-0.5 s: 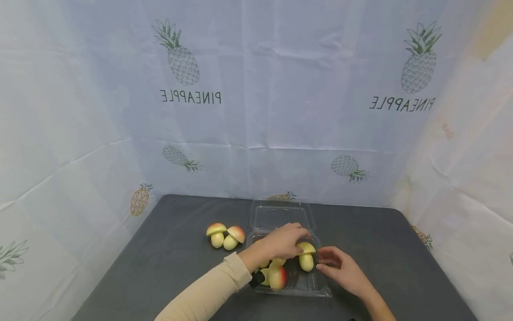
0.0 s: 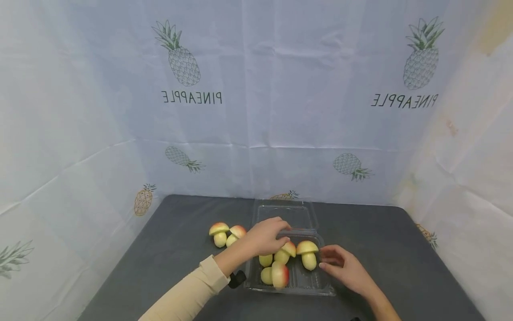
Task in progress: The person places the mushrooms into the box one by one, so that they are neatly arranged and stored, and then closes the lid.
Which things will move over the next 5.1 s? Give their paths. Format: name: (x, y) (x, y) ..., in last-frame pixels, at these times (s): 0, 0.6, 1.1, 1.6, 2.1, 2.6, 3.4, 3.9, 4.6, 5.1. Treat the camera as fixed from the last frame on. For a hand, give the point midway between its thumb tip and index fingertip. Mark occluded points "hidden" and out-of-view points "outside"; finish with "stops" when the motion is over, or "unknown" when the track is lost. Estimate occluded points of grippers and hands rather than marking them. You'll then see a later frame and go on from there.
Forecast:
yellow toy mushroom with red-tipped cap: (219, 234) (219, 234) (219, 234) (219, 234) (218, 234) (219, 231) (241, 228) (260, 234) (286, 253) (294, 268)
left hand: (291, 239) (266, 232) (241, 225) (227, 227) (220, 230) (222, 226) (246, 225) (267, 234) (294, 252) (302, 266)

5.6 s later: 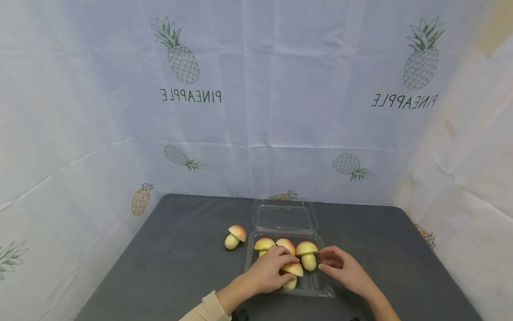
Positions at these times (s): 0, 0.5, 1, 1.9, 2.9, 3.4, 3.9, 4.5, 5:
yellow toy mushroom with red-tipped cap: (235, 236) (235, 236) (235, 236) (235, 236) (238, 238) (237, 237) (234, 233) (244, 226) (263, 230)
left hand: (298, 274) (287, 274) (278, 280) (264, 265) (244, 238) (242, 238) (240, 229) (249, 224) (268, 229)

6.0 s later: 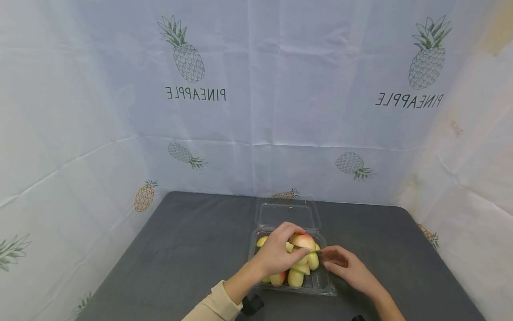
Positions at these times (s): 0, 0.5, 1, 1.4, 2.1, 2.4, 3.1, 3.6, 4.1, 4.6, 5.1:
yellow toy mushroom with red-tipped cap: (301, 246) (312, 258) (313, 271) (310, 275) stops
left hand: (310, 246) (318, 255) (319, 272) (316, 277) (293, 261) (272, 247) (251, 228) (254, 221) (257, 219) (259, 218) (256, 212)
right hand: (325, 260) (326, 260) (326, 261) (326, 260) (325, 260) (325, 260) (328, 248) (327, 232) (321, 224) (320, 223) (323, 216)

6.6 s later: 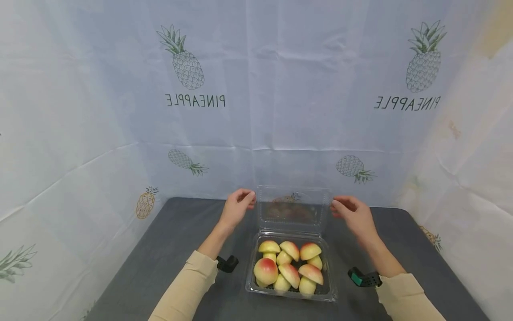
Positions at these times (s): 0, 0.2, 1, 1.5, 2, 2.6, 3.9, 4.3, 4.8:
yellow toy mushroom with red-tipped cap: (287, 277) (287, 277) (287, 277) (287, 277) (287, 277) (287, 277) (287, 276) (287, 265) (288, 255)
yellow toy mushroom with red-tipped cap: (309, 278) (309, 278) (309, 278) (309, 278) (309, 278) (309, 278) (310, 277) (308, 266) (308, 255)
clear plastic box with hinged lid: (291, 259) (291, 260) (291, 261) (291, 263) (292, 264) (292, 265) (291, 263) (291, 253) (291, 243)
left hand: (254, 196) (254, 194) (252, 208) (251, 225) (251, 242) (252, 254) (254, 270) (255, 260) (258, 251)
right hand: (336, 202) (337, 202) (339, 215) (337, 230) (336, 244) (333, 261) (335, 274) (332, 263) (330, 254)

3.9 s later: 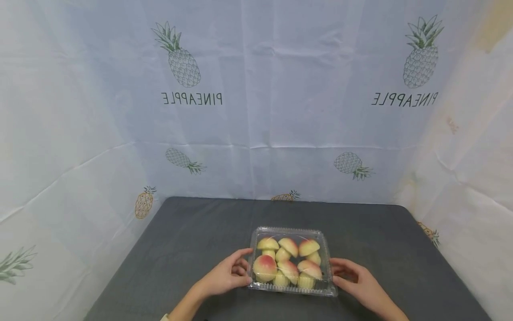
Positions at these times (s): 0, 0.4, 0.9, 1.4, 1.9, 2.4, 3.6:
yellow toy mushroom with red-tipped cap: (286, 274) (286, 263) (287, 253) stops
yellow toy mushroom with red-tipped cap: (309, 275) (307, 264) (306, 253) stops
clear plastic box with hinged lid: (290, 261) (290, 251) (289, 241) stops
left hand: (252, 269) (254, 258) (256, 249) stops
right hand: (334, 271) (331, 260) (328, 251) stops

